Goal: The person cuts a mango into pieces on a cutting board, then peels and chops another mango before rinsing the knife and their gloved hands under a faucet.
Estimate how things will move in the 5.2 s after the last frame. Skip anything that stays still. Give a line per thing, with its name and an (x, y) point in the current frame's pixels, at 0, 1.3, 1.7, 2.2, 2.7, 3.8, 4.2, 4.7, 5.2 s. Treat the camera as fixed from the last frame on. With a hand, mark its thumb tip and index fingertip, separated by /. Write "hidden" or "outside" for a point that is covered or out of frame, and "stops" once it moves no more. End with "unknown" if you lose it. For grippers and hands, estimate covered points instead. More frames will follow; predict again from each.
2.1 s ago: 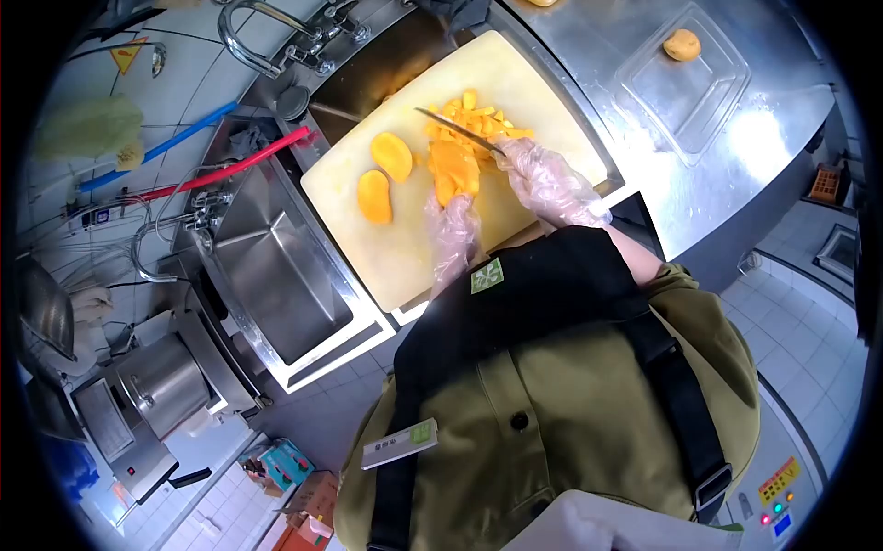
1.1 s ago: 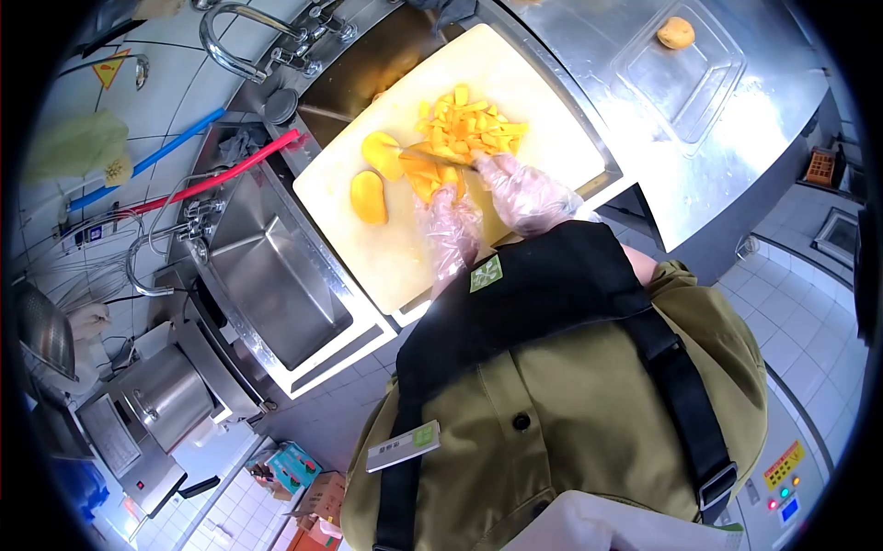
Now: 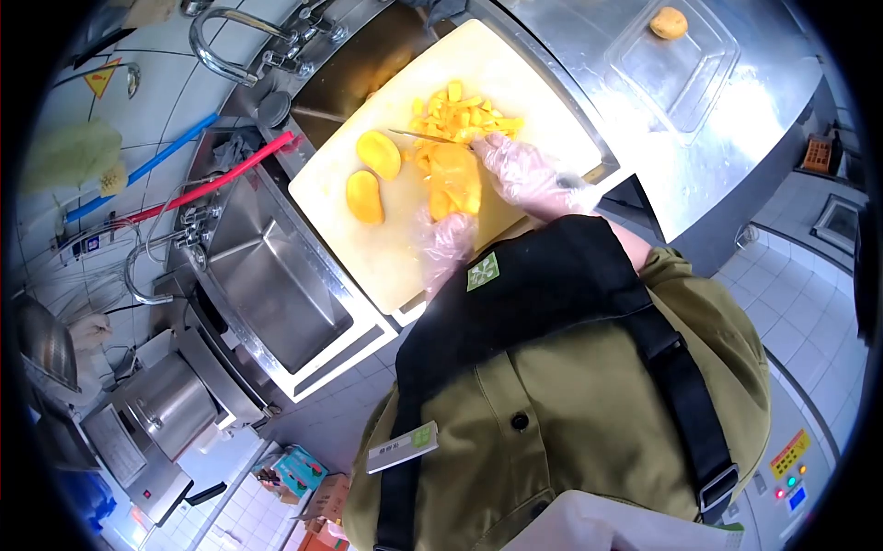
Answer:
kitchen knife: (453, 141) (449, 156) (472, 135) (454, 157) (467, 126) (451, 161) (469, 127) (449, 154) (453, 174)
peeled mango piece: (453, 180) (434, 172) (439, 171) (438, 157) (464, 173) (429, 179) (439, 175) (430, 182) (431, 171)
left hand: (458, 206)/(441, 191) (449, 173)/(437, 164) (450, 177)/(443, 164) (438, 166)/(433, 151) (456, 192)/(446, 170) (428, 192)/(419, 170) (424, 196)/(426, 166) (427, 201)/(426, 172) (441, 194)/(425, 176)
right hand: (493, 166)/(477, 139) (493, 183)/(474, 150) (512, 160)/(499, 139) (509, 175)/(485, 144) (506, 145)/(495, 128) (500, 187)/(483, 153) (507, 158)/(495, 129) (499, 179)/(482, 148) (502, 189)/(481, 160)

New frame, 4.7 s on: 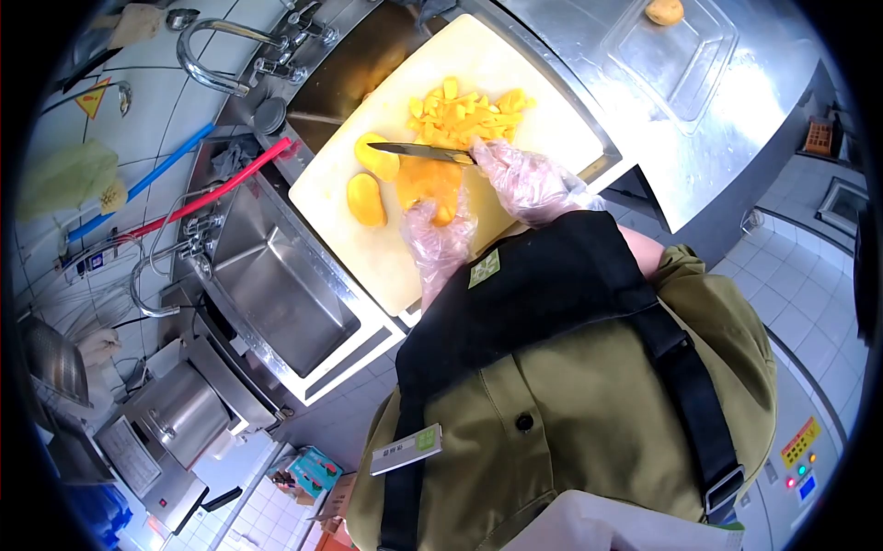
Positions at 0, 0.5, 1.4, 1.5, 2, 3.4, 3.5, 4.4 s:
kitchen knife: (447, 154) (452, 174) (502, 118) (502, 113) (477, 121) (456, 142) (465, 154) (464, 97)
peeled mango piece: (429, 183) (430, 171) (327, 95) (354, 94) hidden hidden hidden hidden
yellow mango half: (377, 157) (377, 157) (377, 157) (377, 157) (372, 150) (369, 134) (367, 133) (418, 127)
left hand: (427, 203)/(424, 174) (441, 195)/(424, 178) (322, 107)/(322, 111) (323, 123)/(315, 139) (346, 133)/(364, 118) (331, 136)/(350, 90) (331, 134)/(346, 94) (384, 133)/(392, 117)
right hand: (499, 177)/(480, 146) (503, 187)/(480, 159) (529, 133)/(529, 124) (529, 132)/(528, 122) (514, 139)/(501, 115) (498, 136)/(507, 158) (512, 134)/(506, 155) (455, 133)/(456, 118)

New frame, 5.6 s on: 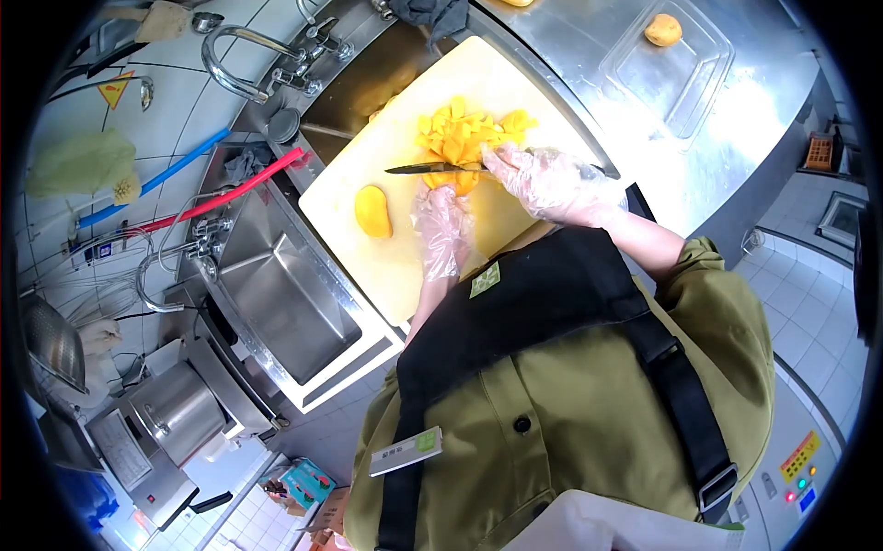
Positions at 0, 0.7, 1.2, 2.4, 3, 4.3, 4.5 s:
kitchen knife: (458, 168) (452, 171) (458, 174) (452, 174) (440, 191) (462, 153) (457, 174)
yellow mango half: (448, 174) (443, 191) (440, 198) (436, 200) (422, 184) (430, 188) (435, 193)
left hand: (447, 185)/(443, 165) (445, 206)/(441, 192) (433, 212)/(428, 189) (447, 208)/(436, 192) (450, 199)/(435, 184) (429, 197)/(429, 181) (431, 197)/(426, 182)
right hand: (521, 179)/(492, 151) (497, 193)/(478, 168) (476, 191)/(470, 184) (491, 189)/(478, 168) (486, 211)/(470, 179) (491, 173)/(487, 151) (510, 187)/(489, 163)

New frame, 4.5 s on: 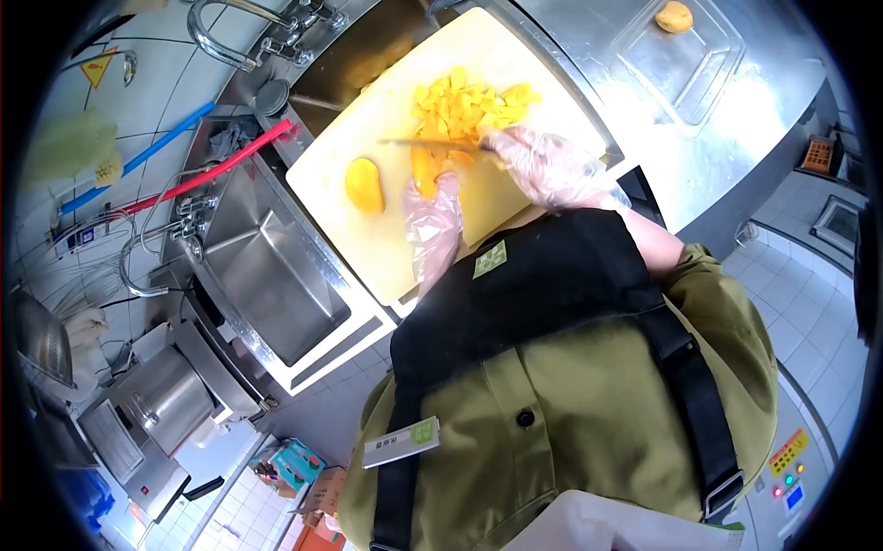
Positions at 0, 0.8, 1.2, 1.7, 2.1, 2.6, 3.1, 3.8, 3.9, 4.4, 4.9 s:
kitchen knife: (458, 146) (444, 148) (457, 132) (462, 132) (462, 122) (452, 147) (463, 120) (446, 151) (445, 146) (448, 132) (455, 135)
yellow mango half: (432, 165) (439, 171) (447, 157) (430, 149) (453, 161) (439, 159) (443, 164) (442, 168) (442, 164) (430, 165) (433, 171)
left hand: (428, 170)/(422, 155) (445, 179)/(437, 169) (433, 166)/(433, 151) (424, 153)/(419, 143) (456, 170)/(440, 150) (443, 165)/(423, 148) (439, 166)/(436, 155) (439, 180)/(422, 158) (445, 179)/(424, 155) (420, 174)/(419, 156) (425, 177)/(418, 164)
right hand: (514, 161)/(493, 136) (490, 165)/(470, 136) (500, 160)/(491, 135) (502, 172)/(492, 139) (502, 156)/(490, 125) (504, 179)/(487, 143) (509, 146)/(490, 119) (498, 168)/(472, 131) (494, 171)/(472, 134) (498, 159)/(483, 131) (498, 162)/(488, 134)

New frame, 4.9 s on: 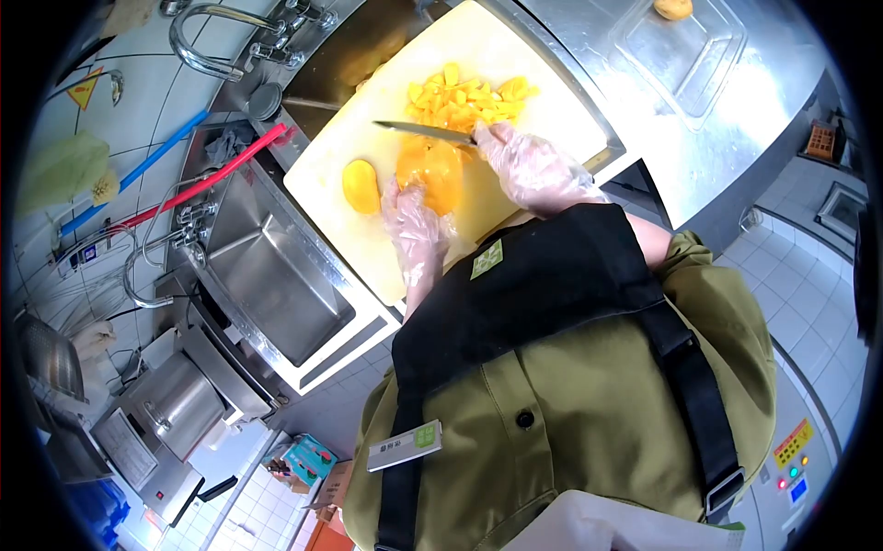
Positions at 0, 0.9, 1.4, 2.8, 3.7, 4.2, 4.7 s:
kitchen knife: (450, 135) (465, 128) (400, 181) (372, 157) (352, 139) (341, 176) (289, 196)
yellow mango half: (362, 186) (366, 184) (395, 204) (356, 133) (377, 155) (335, 192) (290, 228)
left hand: (421, 181)/(414, 167) (376, 175)/(352, 181) (381, 192)/(368, 181) (343, 147)/(352, 121) (376, 172)/(378, 121) (338, 209)/(317, 146) (296, 220)/(294, 171)
right hand: (495, 161)/(484, 133) (504, 151)/(498, 134) (461, 155)/(412, 141) (438, 115)/(389, 107) (440, 104)/(373, 82) (395, 120)/(320, 117) (305, 135)/(254, 158)

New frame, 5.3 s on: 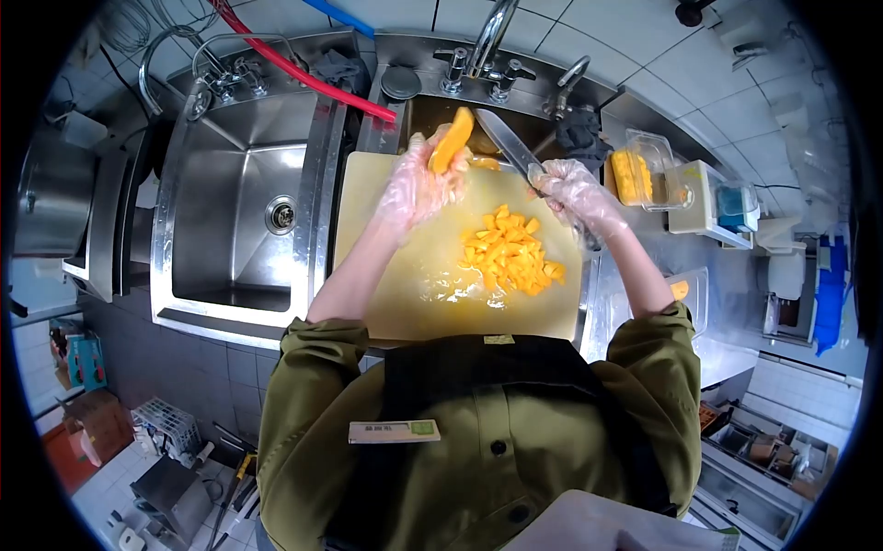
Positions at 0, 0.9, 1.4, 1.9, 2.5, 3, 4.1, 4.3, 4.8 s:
kitchen knife: (519, 154) (545, 189) (548, 180) (556, 165) (502, 95) (517, 159) (535, 272) (526, 283) (505, 275)
yellow mango half: (451, 142) (521, 153) (546, 161) (548, 163) (492, 141) (449, 156) (507, 289) (497, 287) (488, 285)
left hand: (434, 139)/(453, 132) (509, 148)/(526, 148) (531, 152)/(556, 149) (544, 179)/(554, 136) (472, 148)/(499, 111) (440, 159)/(445, 152) (499, 286)/(507, 294) (494, 282)/(506, 283) (490, 277)/(487, 288)
right hand: (536, 182)/(538, 193) (584, 213)/(580, 186) (596, 210)/(595, 181) (597, 195)/(596, 170) (547, 149)/(537, 120) (533, 164)/(534, 160) (542, 307)/(545, 282) (537, 323)/(541, 295) (520, 313)/(525, 282)

